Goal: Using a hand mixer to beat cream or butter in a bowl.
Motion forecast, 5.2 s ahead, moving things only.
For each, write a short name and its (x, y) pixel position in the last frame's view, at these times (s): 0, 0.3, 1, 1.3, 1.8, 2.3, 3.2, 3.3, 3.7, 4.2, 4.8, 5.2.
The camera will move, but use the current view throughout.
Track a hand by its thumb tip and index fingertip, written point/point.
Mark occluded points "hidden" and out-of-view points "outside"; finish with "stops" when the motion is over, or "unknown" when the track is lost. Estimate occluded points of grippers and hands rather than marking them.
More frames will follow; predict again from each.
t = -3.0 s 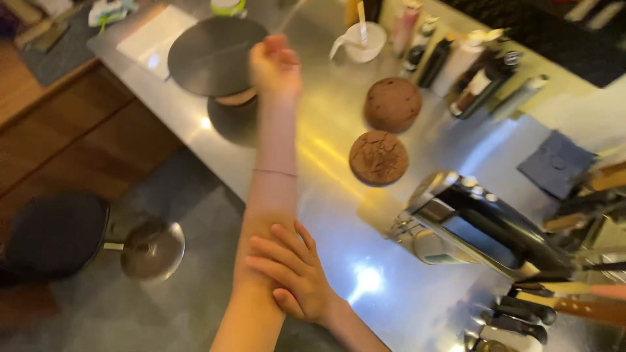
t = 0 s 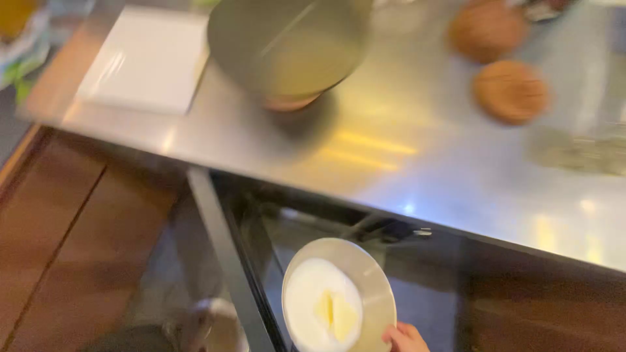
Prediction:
metal mixing bowl of cream: (338, 298) (365, 289) (343, 290) (355, 296) (349, 288) (335, 249) (335, 249) (341, 248) (348, 240) (353, 233) (356, 231) (354, 228)
black and silver hand mixer: (471, 225) (471, 225) (471, 225) (471, 225) (471, 225) (471, 225) (439, 245) (402, 258) (365, 246) (400, 221) (362, 220) (367, 220)
cracked chocolate cake layer: (511, 92) (511, 92) (511, 92) (345, 196) (329, 151) (335, 133) (340, 140) stops
right hand: (384, 331)/(375, 325) (408, 326)/(400, 321) (383, 325)/(380, 321) (396, 334)/(399, 323) (389, 326)/(387, 316) (465, 308)/(468, 295) (435, 247)/(430, 207) (389, 262)/(375, 212) (340, 247)/(349, 208) (370, 205)/(389, 179) (333, 205)/(353, 180) (339, 207)/(364, 182)

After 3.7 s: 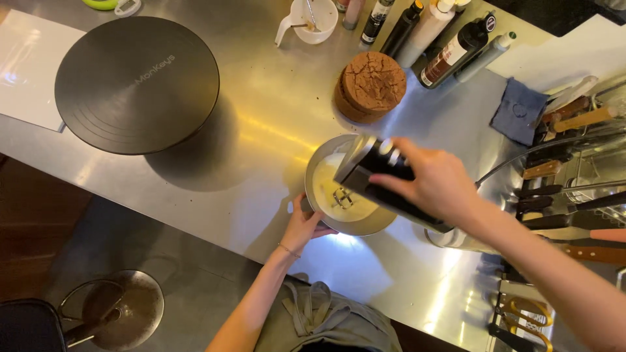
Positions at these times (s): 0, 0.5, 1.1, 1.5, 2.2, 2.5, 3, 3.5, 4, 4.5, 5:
metal mixing bowl of cream: (352, 185) (359, 179) (361, 178) (361, 175) (362, 172) (361, 174) (370, 175) (367, 180) (363, 175) (361, 171) (365, 176)
black and silver hand mixer: (396, 186) (439, 169) (398, 160) (402, 162) (408, 168) (383, 166) (425, 163) (407, 180) (405, 171) (396, 161) (428, 168)
left hand: (321, 211)/(308, 193) (322, 203)/(311, 182) (324, 197)/(316, 178) (323, 192)/(315, 168) (323, 192)/(314, 167) (324, 192)/(316, 166) (339, 205)/(328, 188) (327, 192)/(322, 182) (329, 199)/(320, 178) (330, 200)/(318, 177) (335, 209)/(324, 191)
right hand: (376, 180)/(392, 143) (419, 144)/(442, 124) (377, 137)/(403, 117) (380, 141)/(411, 123) (393, 146)/(418, 129) (365, 156)/(393, 131) (404, 139)/(437, 125) (391, 161)/(419, 140) (389, 152)/(414, 132) (383, 144)/(413, 127) (413, 145)/(450, 137)

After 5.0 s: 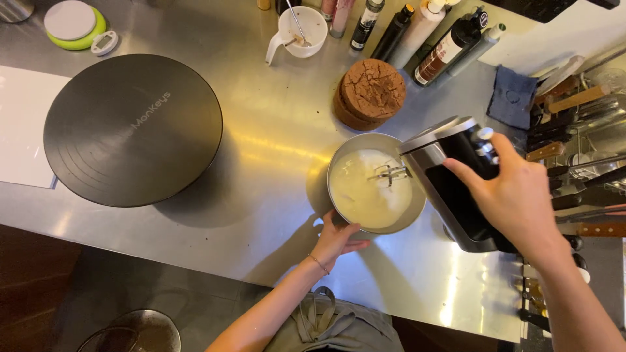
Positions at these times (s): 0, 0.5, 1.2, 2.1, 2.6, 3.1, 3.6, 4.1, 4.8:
black and silver hand mixer: (462, 184) (436, 177) (424, 180) (420, 175) (414, 165) (422, 182) (429, 186) (417, 166) (421, 195)
left hand: (355, 226)/(338, 206) (343, 211)/(331, 198) (344, 211)/(336, 198) (345, 209)/(335, 197) (344, 210)/(335, 197) (344, 211)/(336, 198) (345, 212)/(335, 199) (341, 207)/(333, 195) (328, 194)/(319, 181)
right hand: (448, 164)/(483, 150) (430, 138)/(443, 128) (422, 146)/(442, 146) (404, 155)/(437, 148) (398, 141)/(427, 134) (406, 158)/(437, 152) (412, 162)/(444, 154) (402, 142)/(433, 135) (405, 170)/(436, 164)

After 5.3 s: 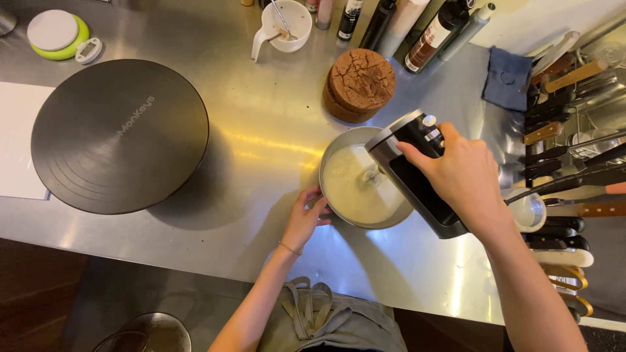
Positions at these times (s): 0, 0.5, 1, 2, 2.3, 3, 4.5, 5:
black and silver hand mixer: (419, 174) (415, 174) (410, 171) (420, 173) (417, 170) (438, 199) (418, 183) (420, 188)
left hand: (323, 199)/(319, 187) (322, 205)/(318, 191) (326, 204)/(322, 189) (405, 129)/(399, 92) (301, 204)/(300, 190) (299, 229)/(301, 219) (318, 229)/(321, 221) (313, 230)/(317, 223)
right hand: (401, 146)/(437, 142) (398, 147)/(432, 142) (393, 144)/(427, 140) (397, 148)/(422, 135) (400, 147)/(425, 123) (422, 177)/(451, 154) (433, 141)/(440, 140) (402, 167)/(436, 147)

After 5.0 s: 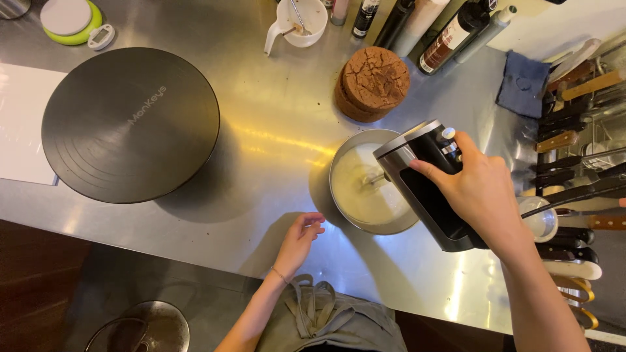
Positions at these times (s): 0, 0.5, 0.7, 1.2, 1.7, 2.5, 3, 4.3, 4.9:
metal mixing bowl of cream: (376, 182) (376, 182) (373, 178) (363, 171) stops
black and silver hand mixer: (430, 185) (421, 166) (414, 161) (407, 157) (401, 156) (413, 181) (411, 173) (401, 162) (394, 151)
left hand: (317, 224)/(321, 217) (332, 224)/(326, 207) (345, 214)/(328, 194) (322, 184)/(309, 172) (340, 212)/(316, 185) (308, 189)/(304, 174) (308, 204)/(303, 190) (316, 207)/(309, 192) (317, 209)/(312, 195)
right hand: (413, 163)/(448, 144) (403, 143)/(440, 124) (396, 136)/(433, 114) (390, 135)/(424, 113) (383, 135)/(416, 112) (393, 158)/(426, 138) (391, 147)/(428, 132) (384, 139)/(419, 120) (375, 129)/(412, 105)

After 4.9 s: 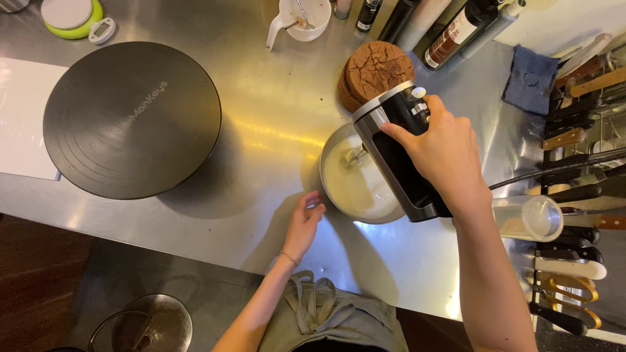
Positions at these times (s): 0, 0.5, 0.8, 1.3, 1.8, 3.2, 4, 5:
black and silver hand mixer: (402, 151) (401, 149) (403, 150) (402, 154) (408, 173) (402, 143) (400, 167) (422, 180)
left hand: (322, 207)/(317, 193) (321, 208)/(317, 195) (320, 208)/(317, 195) (322, 208)/(318, 196) (322, 207)/(319, 195) (323, 206)/(320, 195) (341, 202)/(317, 177) (331, 199)/(320, 182)
right hand: (384, 127)/(421, 103) (382, 125)/(418, 105) (384, 126)/(421, 107) (384, 131)/(420, 109) (389, 149)/(425, 128) (385, 119)/(422, 98) (382, 144)/(417, 123) (404, 153)/(439, 132)

